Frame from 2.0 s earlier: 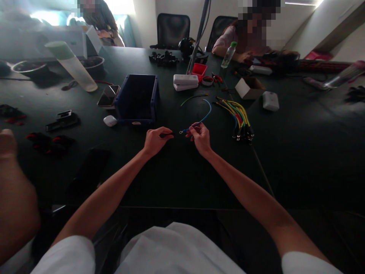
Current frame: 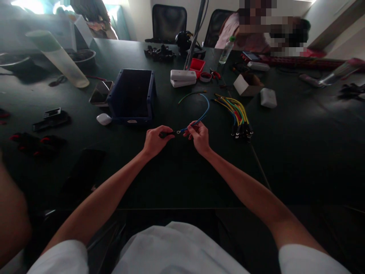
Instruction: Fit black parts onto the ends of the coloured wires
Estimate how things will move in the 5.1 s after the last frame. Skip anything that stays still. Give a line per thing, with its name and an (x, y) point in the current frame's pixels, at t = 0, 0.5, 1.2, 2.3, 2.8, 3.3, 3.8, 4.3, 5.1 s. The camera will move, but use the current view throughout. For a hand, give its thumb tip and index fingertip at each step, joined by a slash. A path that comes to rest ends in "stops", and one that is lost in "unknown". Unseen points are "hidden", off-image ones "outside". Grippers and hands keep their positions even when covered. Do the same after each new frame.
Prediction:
left hand: (174, 136)/(173, 131) (174, 136)/(173, 132) (174, 136)/(173, 132) (173, 136)/(172, 133) (174, 136)/(171, 135) (175, 137)/(174, 137) stops
right hand: (188, 125)/(190, 125) (187, 126)/(189, 126) (186, 127)/(189, 126) (183, 128)/(187, 127) (183, 129)/(187, 128) (185, 128)/(188, 128) (184, 129)/(187, 129) (183, 130)/(186, 130) (181, 132)/(184, 131)

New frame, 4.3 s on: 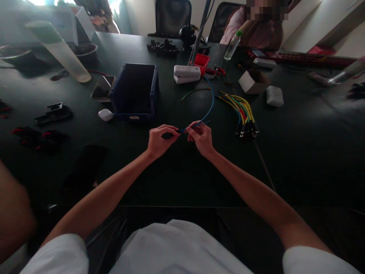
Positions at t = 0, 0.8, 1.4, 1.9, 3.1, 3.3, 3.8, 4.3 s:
blue wire with ring terminal: (212, 104) (210, 105) (207, 108) (210, 107) (214, 106) stops
small black sleeve: (171, 135) (172, 135) (172, 135) (173, 133) (178, 130) stops

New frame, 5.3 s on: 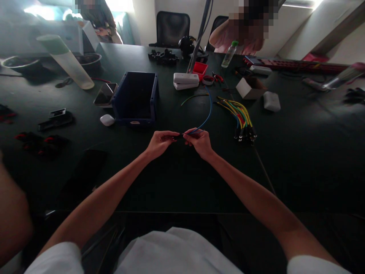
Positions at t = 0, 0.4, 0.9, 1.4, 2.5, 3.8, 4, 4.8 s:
blue wire with ring terminal: (210, 110) (210, 109) (205, 108) (206, 107) (196, 106) (226, 101) (233, 94) (268, 86)
small black sleeve: (179, 136) (180, 137) (182, 139) (182, 138) (183, 141) (212, 133) (215, 132) (248, 128)
left hand: (175, 141)/(180, 135) (178, 142)/(180, 136) (181, 142)/(181, 138) (178, 142)/(180, 137) (177, 146)/(180, 144) (149, 118)/(148, 124) stops
right hand: (182, 136)/(185, 135) (182, 136)/(184, 134) (183, 134)/(187, 122) (185, 133)/(191, 120) (184, 135)/(189, 125) (215, 129)/(218, 116) (220, 127)/(223, 114) (253, 121)/(262, 106)

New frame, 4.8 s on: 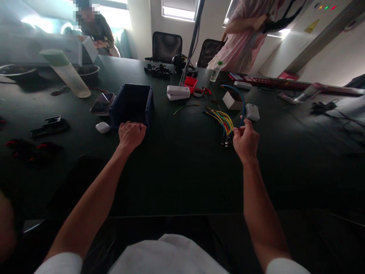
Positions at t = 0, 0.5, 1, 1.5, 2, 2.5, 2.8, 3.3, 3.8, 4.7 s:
blue wire with ring terminal: (244, 101) (241, 106) (236, 112) (235, 117) (234, 117) (235, 117) (236, 118) (235, 118) (232, 121) (232, 121)
left hand: (143, 125)/(141, 131) (144, 125)/(142, 131) (143, 125)/(142, 131) (143, 125)/(141, 131) (143, 126)/(142, 131) (143, 126)/(141, 131) (142, 126)/(141, 131) (141, 126)/(140, 130) (138, 125)/(139, 126) (136, 123)/(136, 121)
right hand: (235, 129)/(241, 117) (237, 130)/(242, 119) (237, 132)/(240, 122) (236, 133)/(238, 124) (235, 133)/(238, 124) (236, 133)/(240, 124) (236, 134)/(241, 125) (234, 134)/(239, 127) (236, 131)/(243, 125) (234, 127)/(233, 121)

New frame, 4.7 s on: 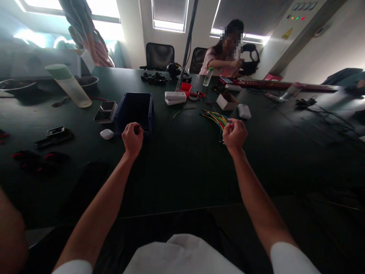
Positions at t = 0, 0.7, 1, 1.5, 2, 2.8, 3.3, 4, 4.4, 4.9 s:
green wire with ring terminal: (183, 110) (183, 110) (183, 110) (183, 110) (183, 110) (179, 111) (180, 113) (180, 120) (179, 121) (182, 116)
right hand: (229, 125)/(228, 120) (203, 110)/(202, 107) (197, 110)/(197, 107) (195, 108)/(193, 105) unknown

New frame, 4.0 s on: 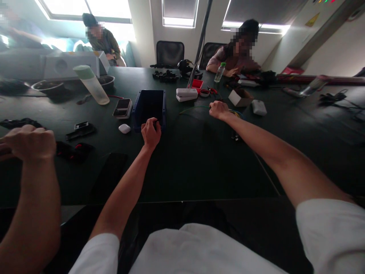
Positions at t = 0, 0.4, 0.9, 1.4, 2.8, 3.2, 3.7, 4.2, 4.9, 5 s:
right hand: (211, 109)/(210, 108) (211, 116)/(210, 114) (210, 120)/(208, 119) (205, 126)/(205, 125) (202, 128)/(202, 129) stops

